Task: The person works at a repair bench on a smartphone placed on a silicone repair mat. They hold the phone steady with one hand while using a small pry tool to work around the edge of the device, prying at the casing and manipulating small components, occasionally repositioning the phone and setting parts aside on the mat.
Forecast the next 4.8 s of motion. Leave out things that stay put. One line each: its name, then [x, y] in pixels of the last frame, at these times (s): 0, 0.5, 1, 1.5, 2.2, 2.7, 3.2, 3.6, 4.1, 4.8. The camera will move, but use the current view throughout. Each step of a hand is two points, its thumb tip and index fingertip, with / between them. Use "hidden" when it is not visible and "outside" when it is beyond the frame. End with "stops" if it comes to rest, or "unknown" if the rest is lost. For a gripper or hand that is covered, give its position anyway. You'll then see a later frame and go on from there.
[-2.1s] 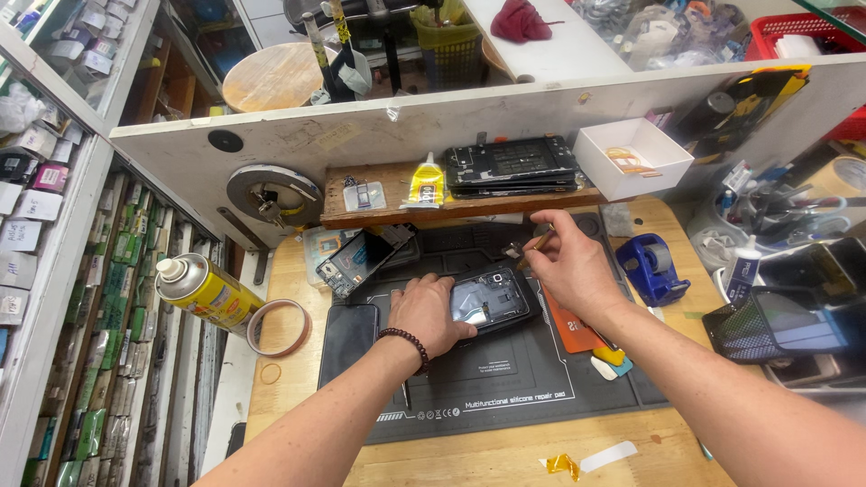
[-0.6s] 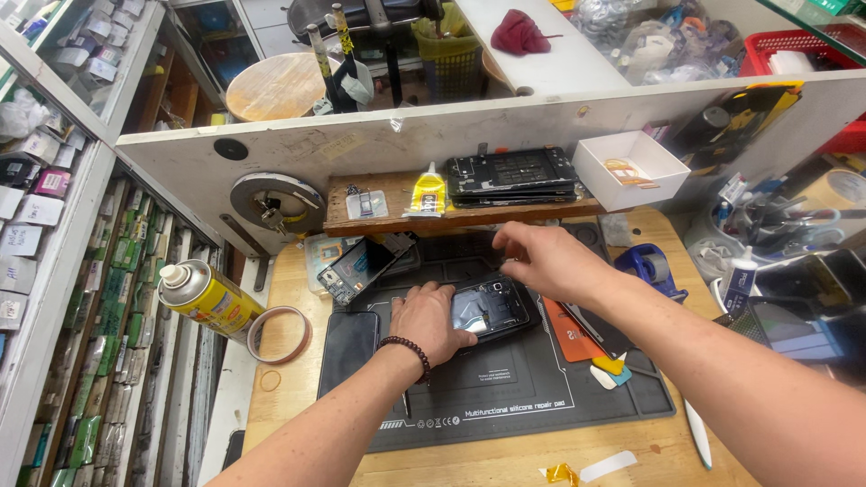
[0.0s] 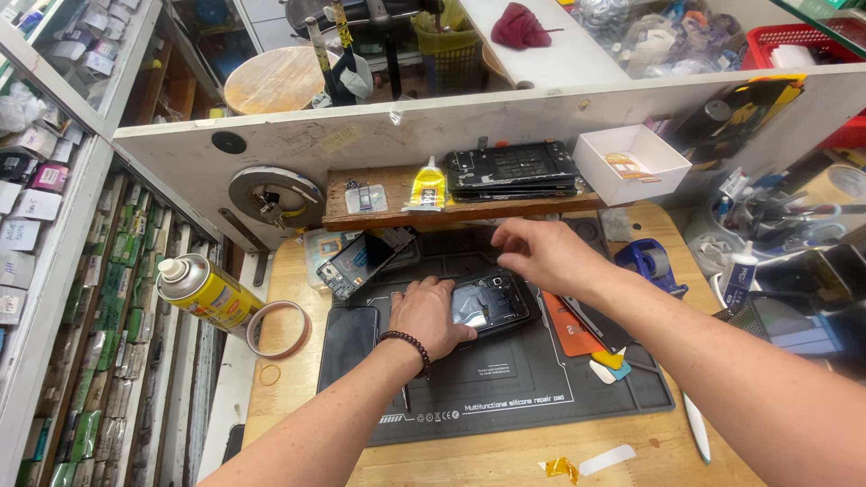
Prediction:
dark metal tweezers: [406, 395] [406, 395] [406, 395] [402, 388] [456, 342] [557, 271] [541, 255] [532, 259] [529, 241] [540, 251]
left hand: [471, 338]/[450, 285] [472, 338]/[449, 285] [472, 335]/[447, 261] [395, 362]/[383, 376] [443, 347]/[427, 355] [482, 327]/[466, 275] [503, 328]/[505, 292] [500, 329]/[504, 293] [501, 329]/[504, 294] [493, 331]/[499, 294]
right hand: [509, 261]/[501, 245] [516, 259]/[497, 249] [551, 247]/[553, 238] [541, 330]/[548, 314] [473, 357]/[468, 322] [535, 280]/[530, 274] [529, 273]/[529, 263] [521, 273]/[522, 264] [513, 261]/[515, 269] [519, 269]/[519, 270]

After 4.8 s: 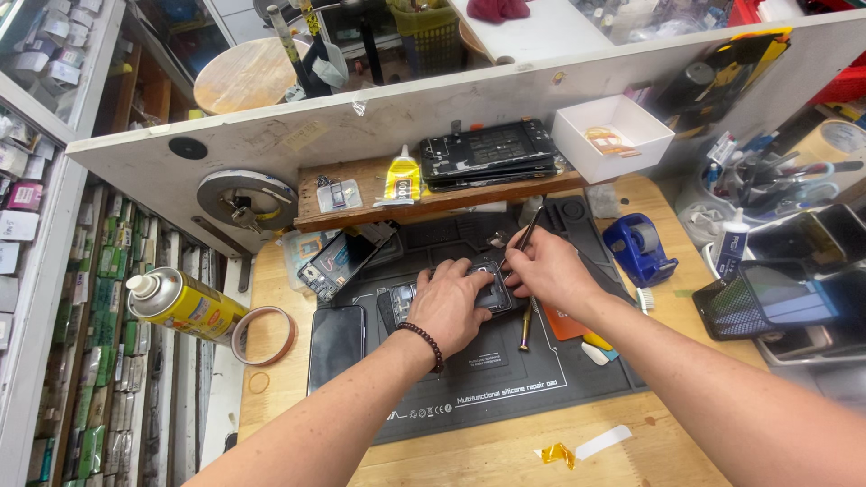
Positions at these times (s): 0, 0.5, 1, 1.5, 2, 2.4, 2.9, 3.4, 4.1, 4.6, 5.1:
dark metal tweezers: [526, 234] [501, 243] [516, 224] [523, 249] [538, 247] [505, 297] [525, 243] hidden hidden hidden hidden
tiny phone component: hidden hidden hidden hidden hidden [481, 262] [485, 262] [508, 266] [503, 269] stops
right hand: [508, 252]/[509, 253] [498, 262]/[500, 254] [498, 241]/[504, 253] [507, 252]/[514, 264] [520, 256]/[511, 241] [503, 292]/[480, 262] [503, 269]/[492, 277] [513, 273]/[509, 276] [508, 274]/[507, 268] [508, 281]/[505, 273] [508, 286]/[507, 276]

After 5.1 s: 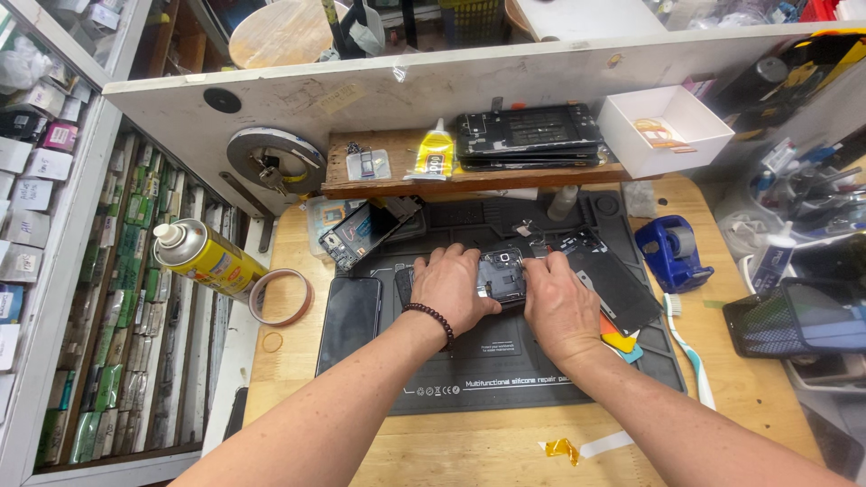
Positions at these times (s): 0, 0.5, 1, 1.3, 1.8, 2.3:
dark metal tweezers: hidden hidden hidden hidden [529, 236] [498, 244]
right hand: [527, 277]/[527, 267] [530, 268]/[529, 261] [527, 275]/[527, 262] [535, 254]/[536, 246] [525, 255]/[533, 259] [490, 214]/[489, 214]

